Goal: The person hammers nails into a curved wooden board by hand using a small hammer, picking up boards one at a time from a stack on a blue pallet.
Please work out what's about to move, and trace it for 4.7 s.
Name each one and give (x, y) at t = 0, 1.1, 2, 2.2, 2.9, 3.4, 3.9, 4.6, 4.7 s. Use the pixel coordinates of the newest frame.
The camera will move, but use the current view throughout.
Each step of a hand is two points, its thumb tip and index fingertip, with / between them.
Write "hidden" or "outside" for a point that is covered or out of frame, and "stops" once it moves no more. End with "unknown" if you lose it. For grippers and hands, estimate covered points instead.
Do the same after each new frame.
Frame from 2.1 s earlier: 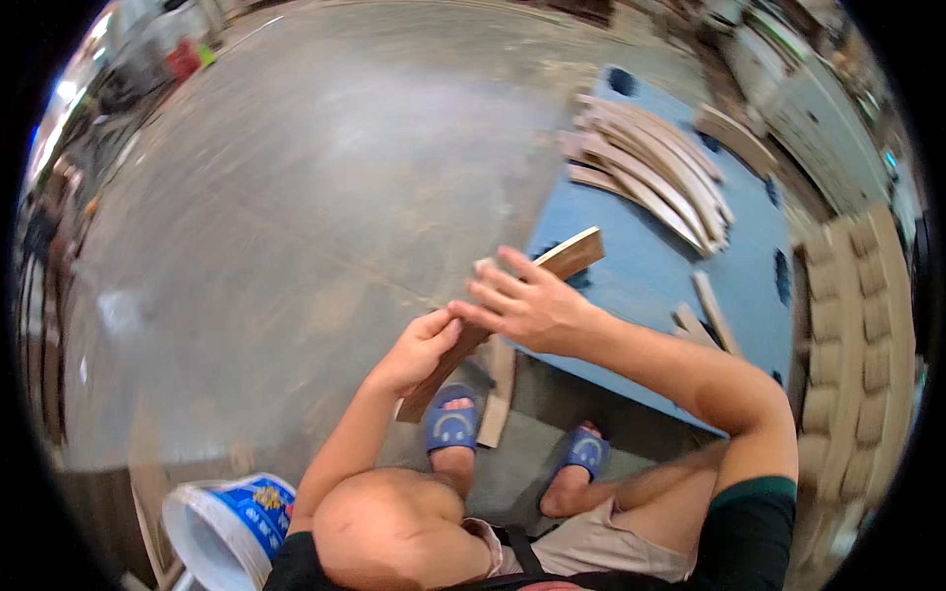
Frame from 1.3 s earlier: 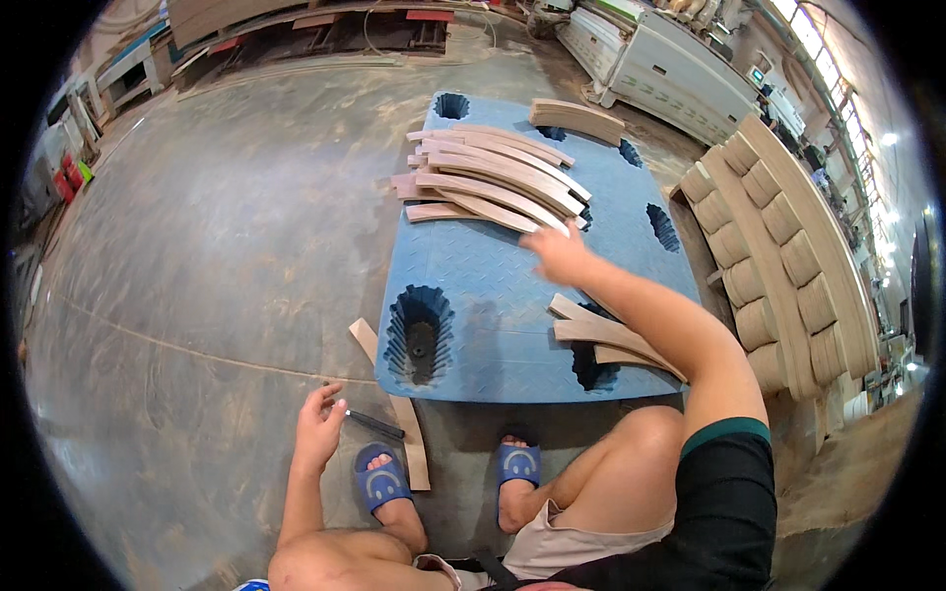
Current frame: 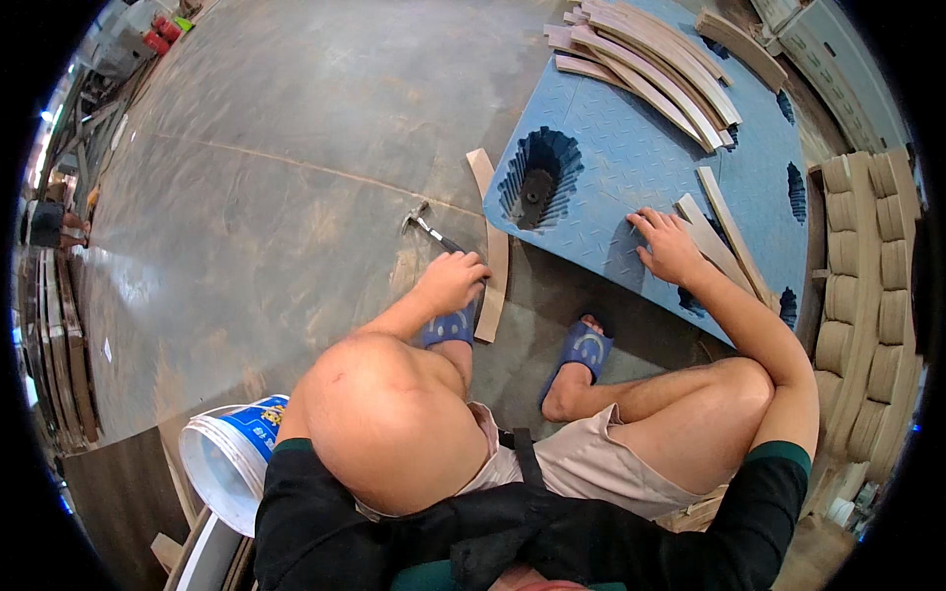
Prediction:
curved wooden board: (497, 244) (409, 213) (381, 227) (351, 224) (340, 263) (353, 270) (356, 279) (355, 282) (352, 287)
small claw hammer with black grip: (439, 238) (439, 238) (448, 249) (446, 247) (457, 236) (438, 231) (423, 212) (428, 216) (397, 247)
left hand: (479, 290)/(484, 275) (387, 260)/(412, 267) (352, 281)/(381, 279) (343, 279)/(367, 275) (395, 244)/(388, 235) (366, 277)/(352, 258) (359, 296)/(353, 276) (356, 297)/(354, 277) (352, 302)/(350, 282)
right hand: (641, 250)/(631, 216) (527, 281)/(514, 275) (464, 267)/(473, 257) (463, 267)/(472, 259) (460, 255)/(469, 250) (450, 246)/(450, 239) (429, 222)/(427, 206) (437, 228)/(436, 214) (421, 257)/(409, 242)

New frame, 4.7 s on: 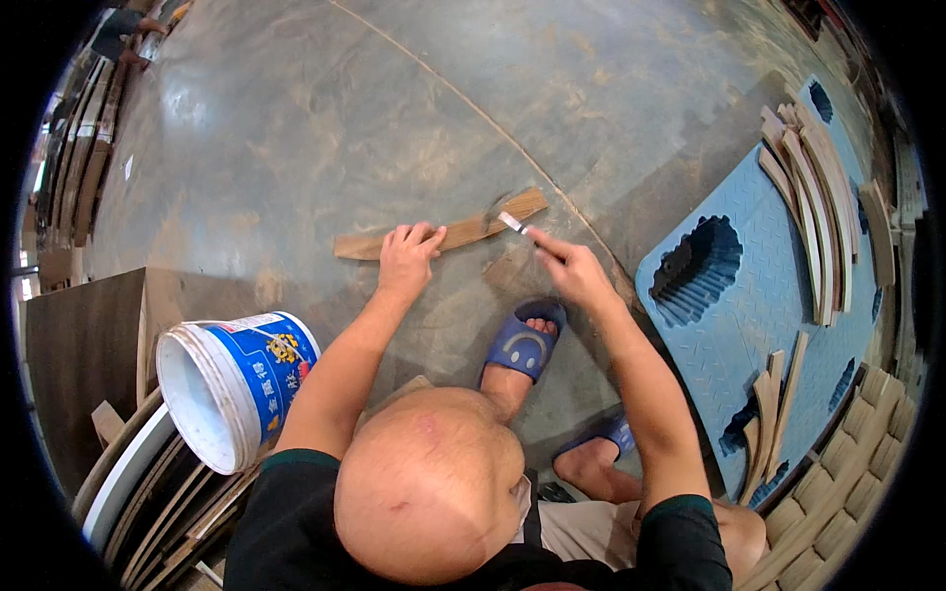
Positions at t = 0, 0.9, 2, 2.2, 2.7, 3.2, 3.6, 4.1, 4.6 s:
curved wooden board: (443, 236) (484, 216) (430, 244) (430, 243) (435, 241) stops
small claw hammer with black grip: (529, 233) (614, 228) (564, 218) (547, 224) (555, 215) (509, 260) (566, 246) (561, 233) (559, 234)
left hand: (433, 251)/(443, 229) (445, 232)/(463, 213) (424, 258)/(432, 237) stops
right hand: (542, 252)/(534, 227) (599, 242)/(601, 237) (566, 230)/(569, 213) (556, 233)/(558, 216) (559, 228)/(561, 213) (528, 278)/(522, 250) (559, 267)/(563, 241) (563, 244)/(559, 237) (560, 245)/(551, 240)

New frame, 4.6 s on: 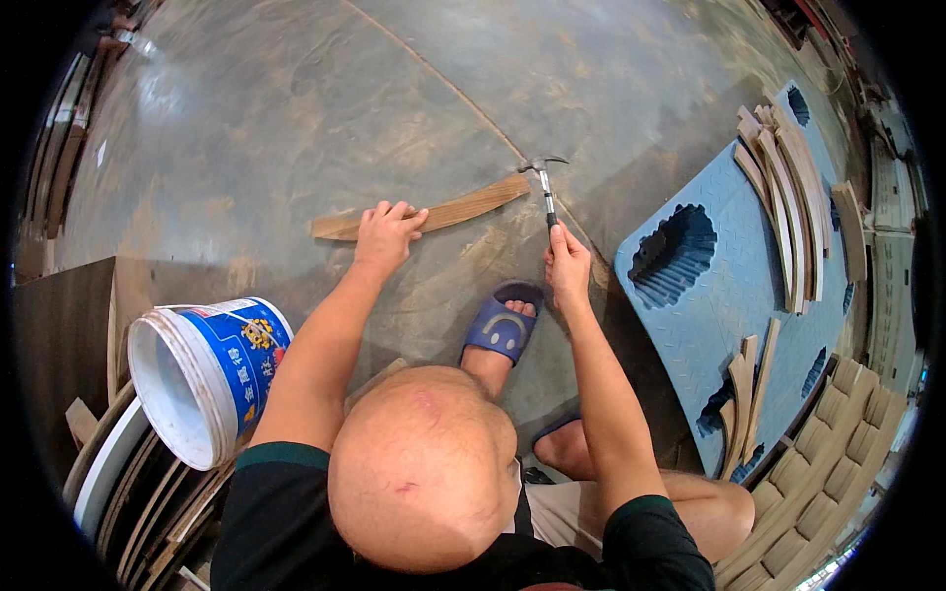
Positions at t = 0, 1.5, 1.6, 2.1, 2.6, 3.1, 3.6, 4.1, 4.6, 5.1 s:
small claw hammer with black grip: (551, 216) (523, 232) (551, 214) (513, 232) (518, 228) (494, 238) (563, 207) (508, 236) (529, 222) (527, 240)
right hand: (550, 228)/(540, 224) (532, 234)/(523, 246) (546, 226)/(534, 236) (523, 243)/(523, 236) (524, 254)/(527, 231) (512, 257)/(514, 232) (560, 224)/(551, 225) (534, 242)/(536, 231) (530, 248)/(535, 227) (532, 267)/(538, 244)

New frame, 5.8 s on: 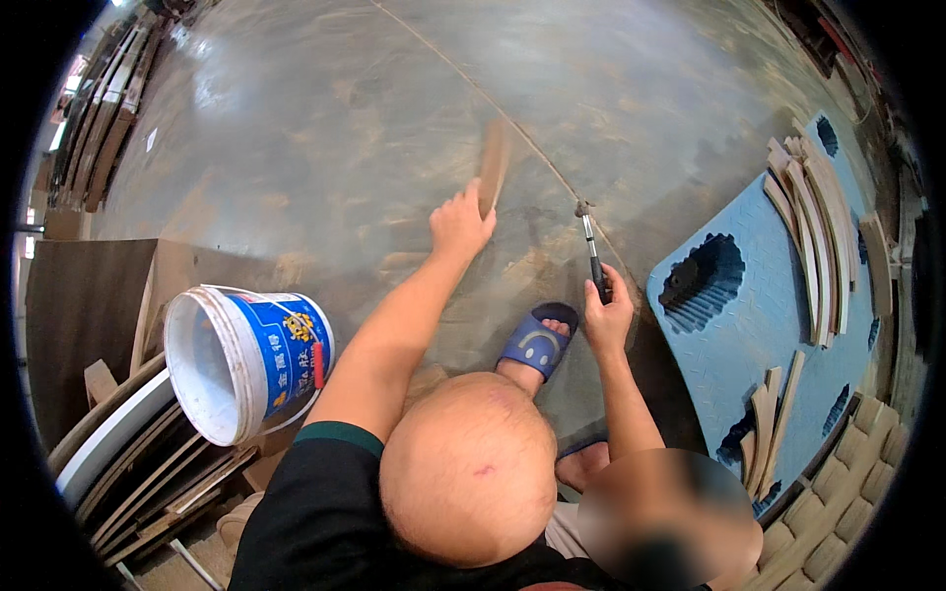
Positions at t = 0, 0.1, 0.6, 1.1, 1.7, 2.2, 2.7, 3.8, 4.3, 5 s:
curved wooden board: (482, 207) (483, 209) (459, 192) (482, 231) stops
small claw hammer with black grip: (594, 259) (598, 260) (603, 262) (589, 236) (545, 244) (602, 223) (604, 220) (567, 231) (585, 225) (555, 234)
left hand: (489, 215)/(473, 184) (491, 196)/(463, 172) (458, 209)/(445, 183) (474, 255)/(478, 227) stops
right hand: (590, 283)/(601, 267) (592, 285)/(604, 269) (595, 281)/(604, 267) (586, 251)/(588, 238) (554, 265)/(553, 238) (595, 241)/(608, 220) (590, 235)/(587, 227) (566, 256)/(572, 230) (592, 238)/(582, 232) (557, 258)/(559, 241)

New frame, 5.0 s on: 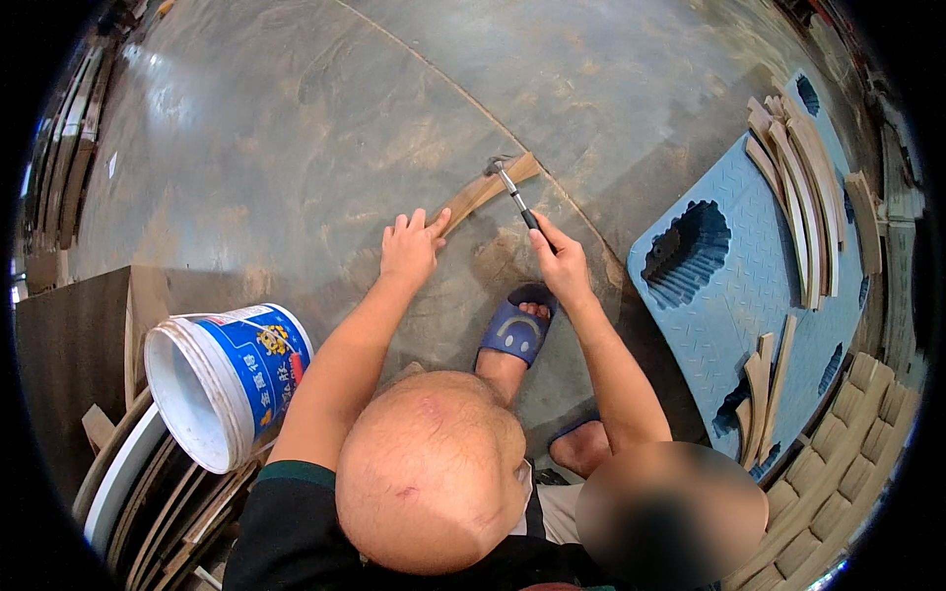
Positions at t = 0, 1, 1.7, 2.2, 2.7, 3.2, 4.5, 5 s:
small claw hammer with black grip: (525, 211) (566, 204) (517, 229) (497, 225) (575, 190) (537, 206) (523, 203) (579, 203)
right hand: (529, 236)/(529, 218) (562, 219)/(555, 211) (530, 248)/(528, 221) (515, 246)/(509, 220) (577, 204)/(573, 195) (542, 218)/(538, 207) (532, 223)/(537, 197) (575, 220)/(572, 211)

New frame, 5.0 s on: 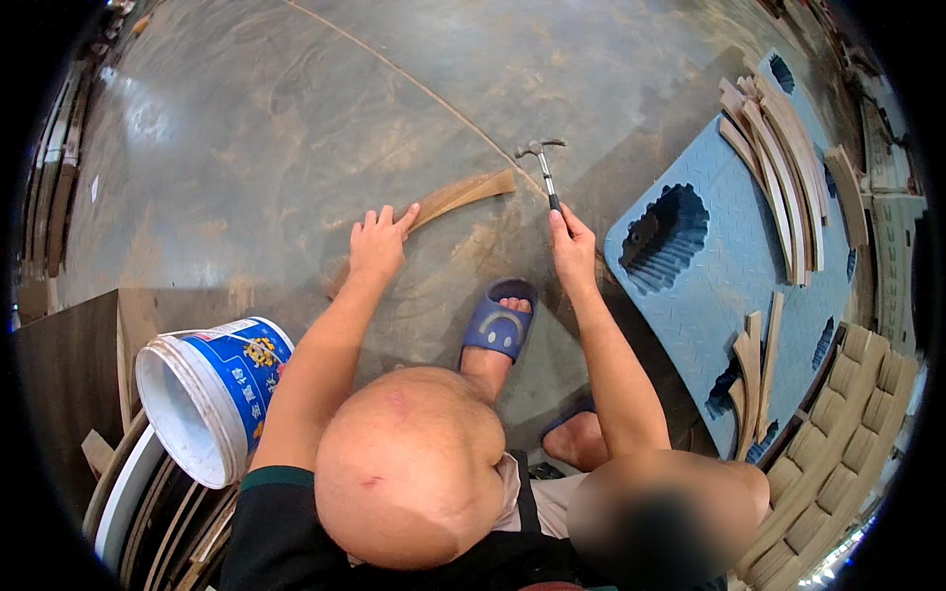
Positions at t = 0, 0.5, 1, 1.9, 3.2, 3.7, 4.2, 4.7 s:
curved wooden board: (412, 214) (411, 216) (411, 216) (413, 215) (431, 202) stops
small claw hammer with black grip: (553, 197) (497, 221) (510, 218) (553, 212) (542, 224) (511, 173) (505, 178) (505, 185)
left hand: (399, 238)/(415, 207) (399, 241)/(414, 208) (400, 241)/(414, 208) (404, 240)/(417, 206) (422, 219)/(418, 196) (410, 228)/(423, 199) stops
right hand: (550, 213)/(547, 204) (513, 231)/(515, 221) (509, 239)/(514, 224) (546, 236)/(560, 219) (539, 249)/(550, 228) (512, 201)/(515, 169) stops

